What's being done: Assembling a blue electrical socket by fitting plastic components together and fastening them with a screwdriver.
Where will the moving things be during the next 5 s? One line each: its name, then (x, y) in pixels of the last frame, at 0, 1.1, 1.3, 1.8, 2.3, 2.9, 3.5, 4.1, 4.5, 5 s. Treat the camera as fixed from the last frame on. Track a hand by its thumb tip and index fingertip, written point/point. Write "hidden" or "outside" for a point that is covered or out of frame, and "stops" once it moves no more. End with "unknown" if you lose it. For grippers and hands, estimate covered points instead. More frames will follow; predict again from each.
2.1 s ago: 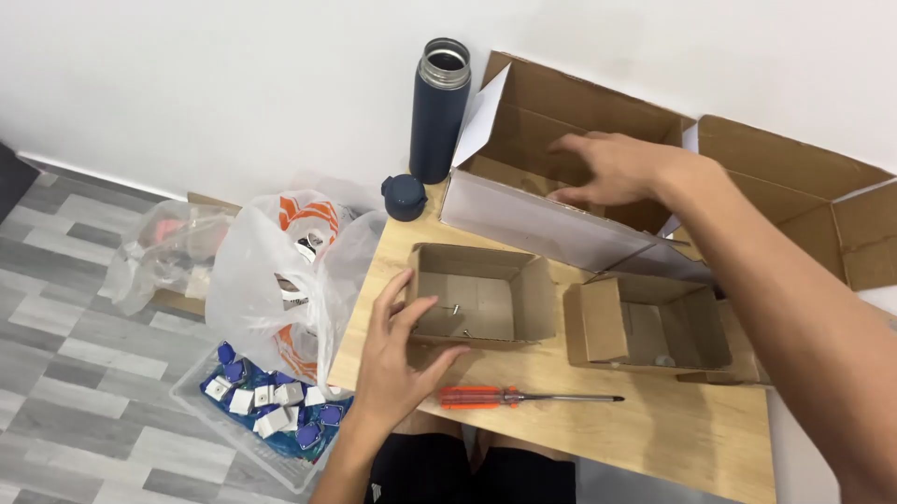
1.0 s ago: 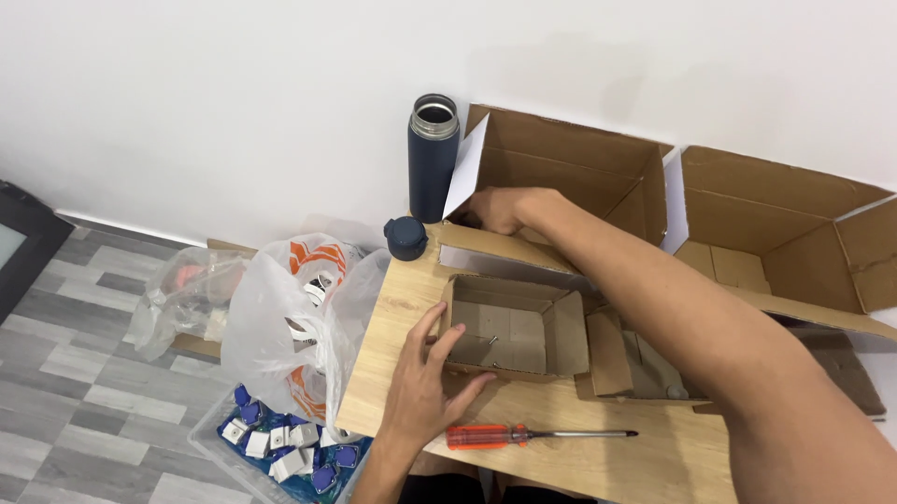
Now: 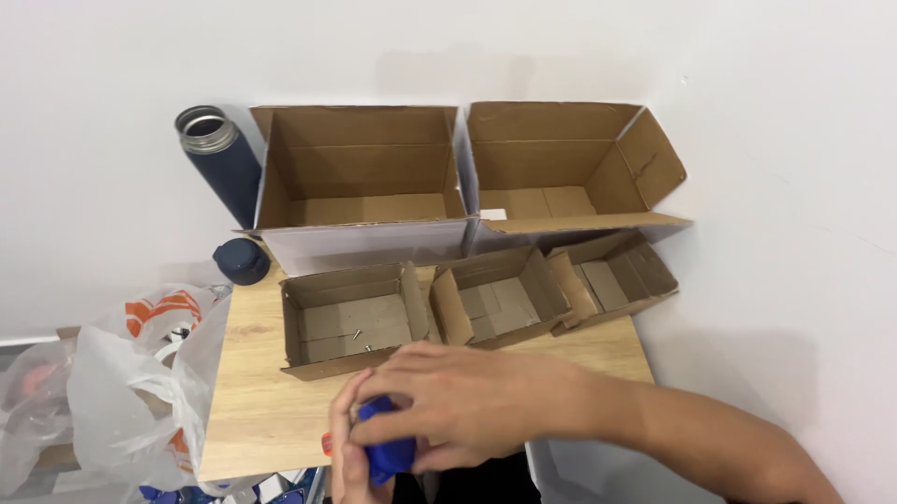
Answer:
blue socket cover: (384, 437) (441, 432) (441, 425) (427, 423) (478, 404) (549, 477) (580, 447) (535, 395) stops
white socket housing: (492, 214) (492, 203) (524, 166) (545, 396) (538, 401) (534, 394) (534, 394) (519, 411) stops
left hand: (347, 443)/(367, 374) (453, 444)/(456, 402) (451, 439)/(453, 391) (458, 449)/(436, 397) (465, 404)/(486, 372) outside/(552, 439) (510, 433)/(495, 390) (548, 421)/(519, 368) (549, 418)/(517, 367) (545, 425)/(517, 367)
right hand: (413, 474)/(354, 450) (495, 217)/(487, 199) (529, 192)/(519, 164) (549, 428)/(543, 417) (538, 427)/(532, 420) outside/(557, 471) (578, 492)/(574, 429) (541, 420)/(513, 388) (537, 423)/(512, 388) (537, 451)/(506, 393)

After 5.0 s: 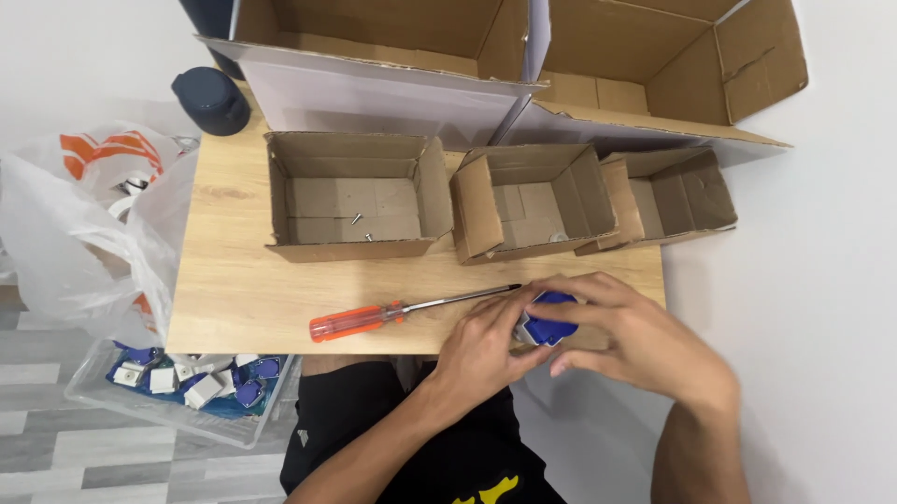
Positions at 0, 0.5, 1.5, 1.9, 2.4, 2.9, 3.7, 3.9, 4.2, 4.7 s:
blue socket cover: (551, 318) (552, 315) (552, 310) (551, 309) (560, 315) (555, 323) (471, 355) (469, 354) (461, 354) (452, 367)
white socket housing: (530, 329) (530, 325) (526, 322) (527, 320) (544, 325) (545, 334) (481, 350) (480, 348) (475, 347) (467, 353)
small white plastic plug: (559, 238) hidden hidden hidden (547, 195) (623, 327) (509, 356) (502, 356) (499, 357) (486, 363)
left hand: (554, 347)/(537, 284) (554, 346)/(530, 277) (555, 347)/(520, 270) (553, 342)/(520, 272) (553, 358)/(561, 298) (556, 356)/(575, 306) (500, 387)/(479, 326) (495, 389)/(475, 328) (493, 392)/(465, 329) (467, 382)/(455, 341)
right hand: (550, 375)/(526, 311) (492, 228)/(464, 234) (521, 221)/(526, 212) (522, 231)/(534, 220) (550, 197)/(531, 193) (620, 343)/(634, 323) (507, 367)/(508, 350) (499, 368)/(499, 352) (506, 365)/(499, 361) (479, 380)/(487, 361)

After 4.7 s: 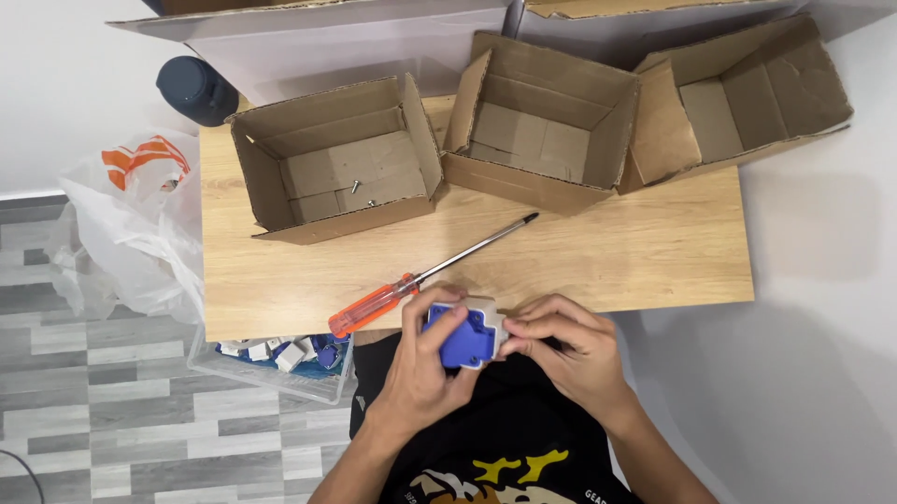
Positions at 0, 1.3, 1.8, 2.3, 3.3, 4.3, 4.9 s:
blue socket cover: (462, 337) (250, 330) (397, 302) (409, 278) stops
white socket housing: (481, 321) (296, 305) (396, 309) (407, 298) (373, 290) (390, 315) (390, 315)
orange-handled screwdriver: (411, 283) (424, 313) (522, 251) (607, 197) (742, 263) (698, 371) (603, 391)
small silver screw: (355, 186) (355, 186) (355, 186) (355, 186) (457, 253) (400, 385) (398, 401)
left hand: (489, 349)/(460, 311) (321, 331)/(220, 302) (427, 318)/(383, 268) (408, 275)/(415, 250) (373, 310)/(324, 279) (376, 449)/(376, 436) (390, 426)/(394, 429)
right hand: (500, 346)/(505, 327) (391, 345)/(351, 330) unknown

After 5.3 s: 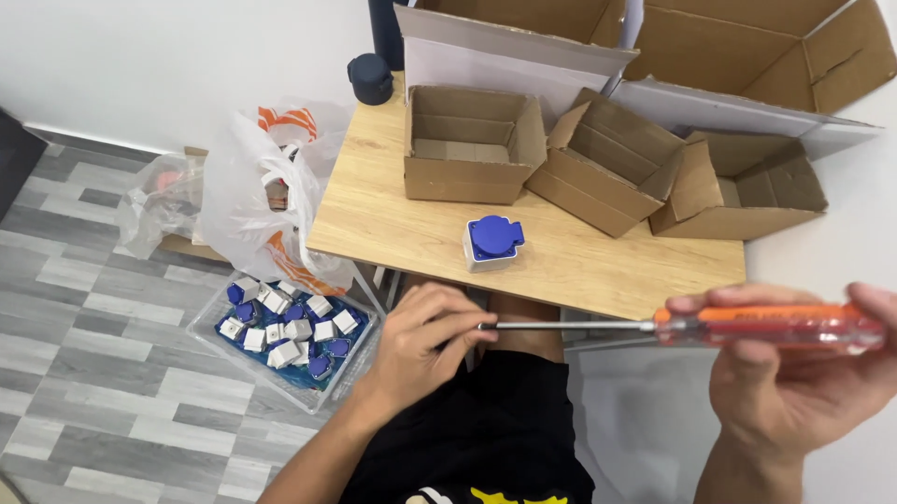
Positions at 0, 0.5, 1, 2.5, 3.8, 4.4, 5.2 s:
white socket housing: (481, 251) (495, 257) stops
orange-handled screwdriver: (670, 326) (628, 203) (584, 179) (570, 169) (572, 177) (578, 197) (571, 188)
small silver screw: (478, 326) (519, 249) (514, 243) (511, 249) hidden hidden hidden
left hand: (495, 333)/(494, 319) (528, 277)/(518, 214) (532, 261)/(528, 225) (529, 254)/(524, 223) stops
right hand: (747, 348)/(850, 294) (658, 188)/(739, 116) (634, 167)/(659, 67) (603, 150)/(621, 42) (606, 153)/(607, 60) (556, 161)/(612, 125) (546, 165)/(591, 106)

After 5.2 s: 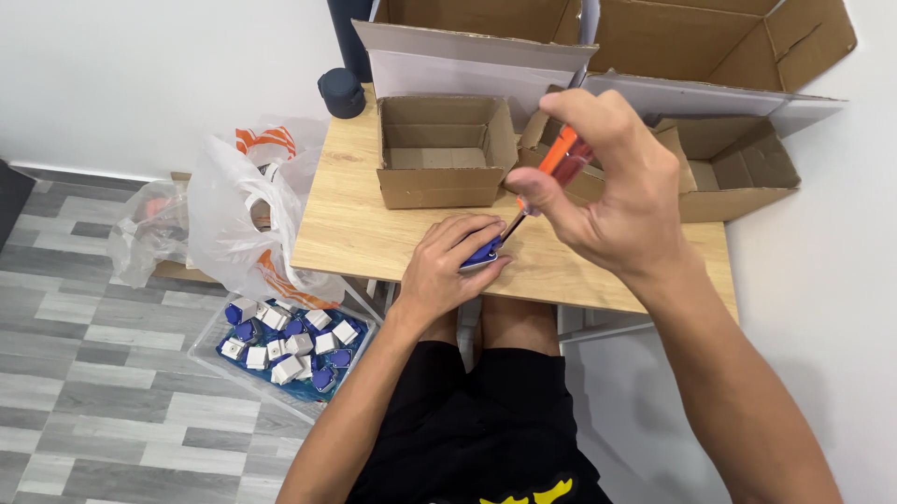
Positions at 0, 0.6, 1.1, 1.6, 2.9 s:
right hand: (511, 172)/(547, 112) (497, 188)/(541, 112) (536, 179)/(531, 99) (515, 163)/(533, 74) (509, 178)/(530, 115)

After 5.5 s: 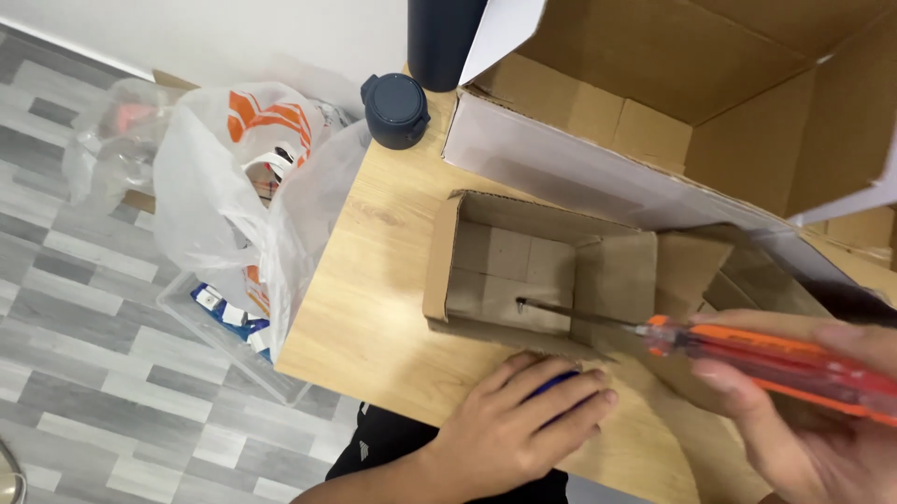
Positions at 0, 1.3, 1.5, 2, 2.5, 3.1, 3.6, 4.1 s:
blue socket cover: (558, 392) (561, 416) (561, 416) (561, 416) (561, 416) (561, 416) (569, 414) (568, 398)
orange-handled screwdriver: (673, 336) outside outside outside outside outside outside outside
small silver screw: (520, 304) outside outside outside outside outside outside outside
left hand: (596, 418)/(609, 399) outside outside outside outside/(483, 503) outside unknown
right hand: (746, 260)/(739, 245) outside outside outside outside outside (528, 465)/(589, 387) (539, 438)/(593, 377)

